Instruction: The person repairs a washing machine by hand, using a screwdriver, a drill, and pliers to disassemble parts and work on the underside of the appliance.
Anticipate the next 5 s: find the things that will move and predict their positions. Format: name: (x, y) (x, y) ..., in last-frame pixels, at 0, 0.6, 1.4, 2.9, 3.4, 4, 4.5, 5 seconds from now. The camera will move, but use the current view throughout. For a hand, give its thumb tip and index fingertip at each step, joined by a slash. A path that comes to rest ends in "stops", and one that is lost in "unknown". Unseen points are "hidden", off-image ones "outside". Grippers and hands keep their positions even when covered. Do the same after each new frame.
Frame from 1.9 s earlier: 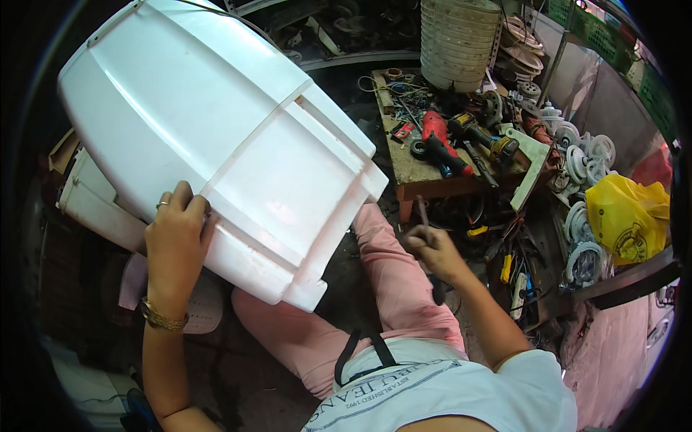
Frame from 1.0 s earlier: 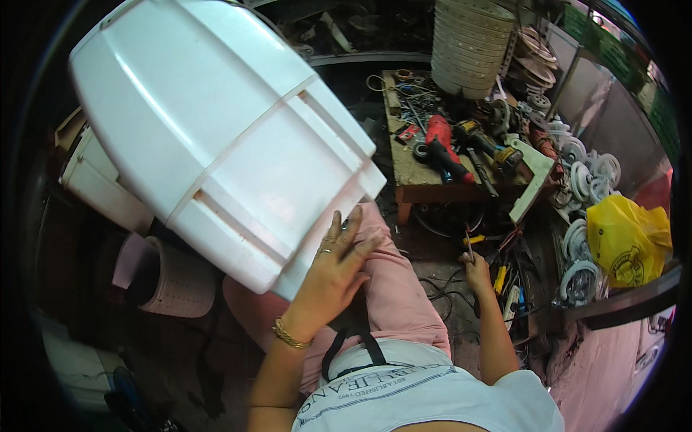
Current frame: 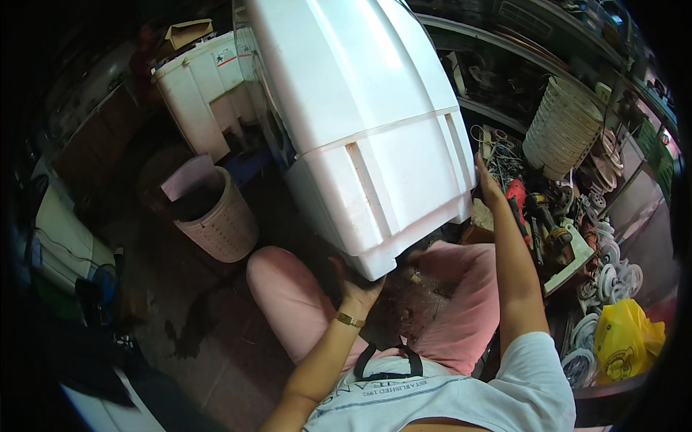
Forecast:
white washing machine: (362, 130) (358, 127) (424, 179) (370, 124) (364, 125) (378, 123) stops
dark-handled screwdriver: (479, 162) (471, 181) hidden hidden hidden (474, 219) (425, 235) (430, 219)
red electric drill: (518, 205) (518, 205) hidden hidden hidden hidden (520, 192) (534, 191)
left hand: (328, 256)/(359, 240) (332, 247)/(350, 230) (390, 315)/(404, 309) (323, 192)/(349, 189) (315, 175)/(339, 171) (404, 261)/(392, 224) (430, 264)/(430, 262) (442, 237)/(442, 236)
right hand: (477, 156)/(465, 163) (461, 153)/(451, 163) (521, 231)/(514, 220) (426, 83)/(426, 83) (407, 69)/(418, 73) (472, 162)/(465, 162) (495, 211)/(521, 197) (529, 220)/(541, 203)

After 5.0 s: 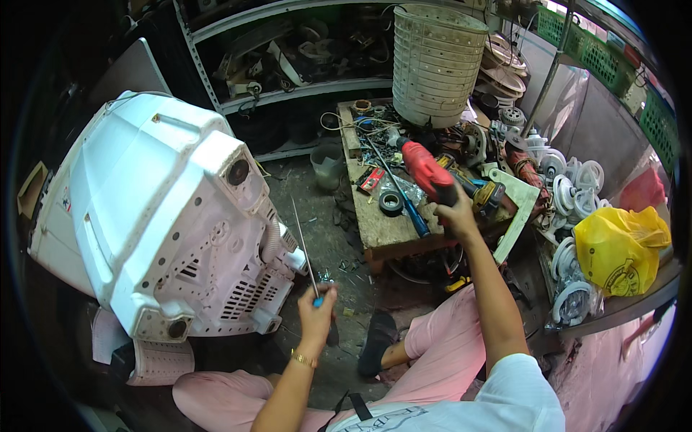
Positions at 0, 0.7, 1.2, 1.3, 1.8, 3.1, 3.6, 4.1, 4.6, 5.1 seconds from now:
dark-handled screwdriver: (310, 275) (399, 148) (399, 153) (414, 154) (390, 155) (381, 146) (349, 169) (347, 148) (329, 142) (359, 93)
red electric drill: (427, 173) (482, 252) (490, 250) (490, 250) (476, 258) (459, 257) (455, 248) (452, 254) (433, 216) (409, 201)
clear plastic bag: (402, 191) (402, 191) (402, 191) (402, 191) (405, 177) (382, 170) (364, 161) (364, 168) (347, 137) (380, 113)
left hand: (335, 289)/(335, 285) (399, 147)/(399, 153) (399, 152)/(396, 153) (411, 153)/(403, 150) (390, 145)/(391, 164) (372, 152)/(379, 160) (346, 154)/(346, 166) (346, 153)/(345, 161) (333, 142)/(330, 142) (374, 100)/(361, 103)
right hand: (438, 207)/(445, 173) (515, 304)/(486, 266) (519, 302)/(489, 273) (518, 302)/(489, 272) (507, 307)/(481, 272) (488, 302)/(460, 273) (484, 293)/(453, 270) (480, 297)/(451, 274) (444, 264)/(457, 210) (422, 244)/(417, 200)

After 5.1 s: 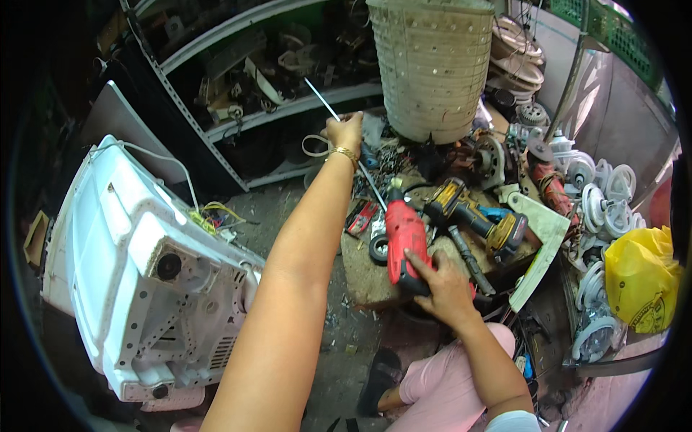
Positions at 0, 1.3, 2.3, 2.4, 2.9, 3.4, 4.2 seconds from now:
dark-handled screwdriver: (334, 114) hidden (317, 333) stops
red electric drill: (407, 243) (410, 264) stops
long screwdriver with translucent blue handle: (377, 197) (396, 257) (399, 248) (400, 260) (363, 418) outside (234, 418)
left hand: (361, 115)/(348, 119) (375, 233)/(363, 214) (74, 358)/(57, 332) (64, 309)/(58, 272) (72, 261)/(80, 237) (61, 257)/(67, 236) (62, 270)/(68, 248)
right hand: (420, 299)/(412, 251) (398, 277)/(405, 278) (382, 298)/(380, 276) (391, 304)/(397, 272) outside/(427, 415) outside outside/(253, 429)

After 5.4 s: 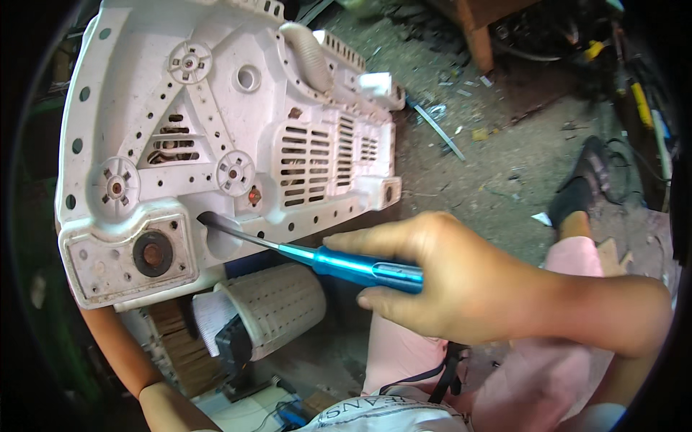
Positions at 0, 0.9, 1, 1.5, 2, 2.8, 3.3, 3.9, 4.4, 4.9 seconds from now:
long screwdriver with translucent blue handle: (319, 257) (303, 231) (296, 256) (313, 249) (321, 247) (342, 246) (336, 252) (331, 267) (328, 260) (327, 255)
left hand: (73, 181)/(83, 165) (107, 301)/(95, 287) (193, 328)/(185, 302) (304, 250)/(308, 230) (314, 254)/(324, 232) (323, 252)/(321, 225) (320, 258)/(305, 231) (285, 269)/(290, 241) (271, 266)/(288, 235) (263, 256)/(269, 225)
right hand: (372, 293)/(339, 252) (404, 269)/(334, 245) (395, 286)/(324, 257) (385, 297)/(350, 244) (436, 303)/(384, 259) unknown

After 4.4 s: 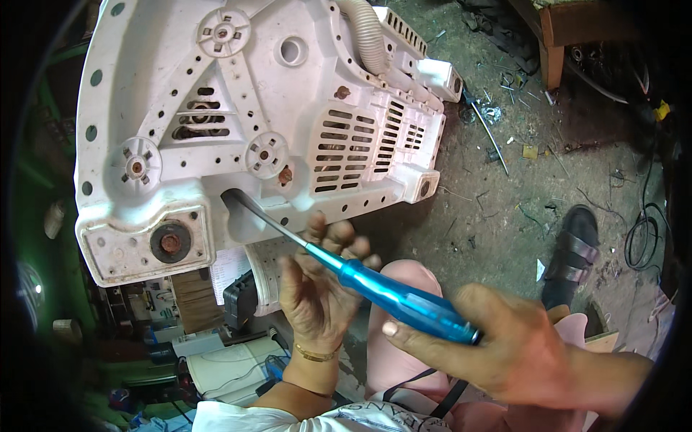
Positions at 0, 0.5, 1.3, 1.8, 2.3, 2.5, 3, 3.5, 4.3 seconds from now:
long screwdriver with translucent blue handle: (346, 270) (346, 271) (345, 276) (367, 291) (325, 270) (333, 263) (339, 278) (341, 278) (355, 278)
left hand: (289, 261)/(312, 231) (283, 248)/(295, 217) (251, 240)/(261, 209) (271, 251)/(273, 223) (257, 231)/(263, 200) (263, 232)/(265, 218) (259, 237)/(265, 212) (259, 238)/(267, 216) unknown
right hand: (435, 353)/(397, 336) (428, 370)/(428, 317) (414, 362)/(425, 279) (430, 366)/(421, 302) (391, 334)/(367, 287) (402, 328)/(372, 284) (406, 330)/(372, 294) (402, 334)/(383, 293) (401, 335)/(387, 284)

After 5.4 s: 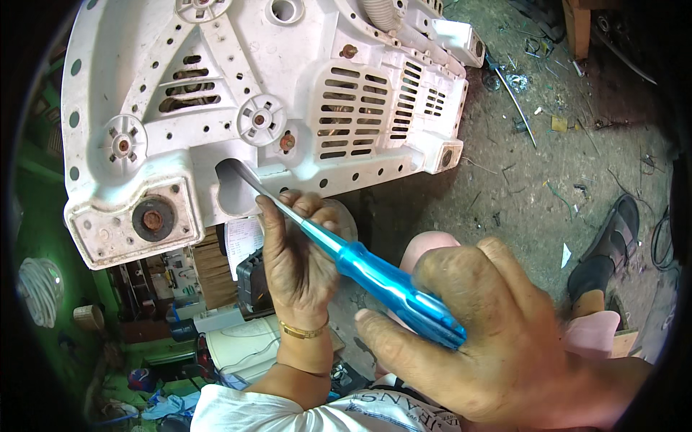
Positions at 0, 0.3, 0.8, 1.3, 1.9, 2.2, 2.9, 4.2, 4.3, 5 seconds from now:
long screwdriver with translucent blue handle: (346, 256) (347, 260) (417, 276) (301, 262) (252, 253) (238, 269) (500, 250) (329, 249) (312, 240) (524, 267)
left hand: (260, 203)/(285, 190) (266, 209)/(258, 191) (292, 230)/(307, 211) (471, 325)/(462, 311) (276, 294)/(285, 292) (276, 291)/(279, 282) (377, 284)/(376, 251) (336, 226)/(306, 207) (337, 227)/(307, 207) (282, 205)/(316, 162)
right hand: (392, 326)/(408, 274) (392, 329)/(396, 256) (457, 338)/(449, 256) unknown

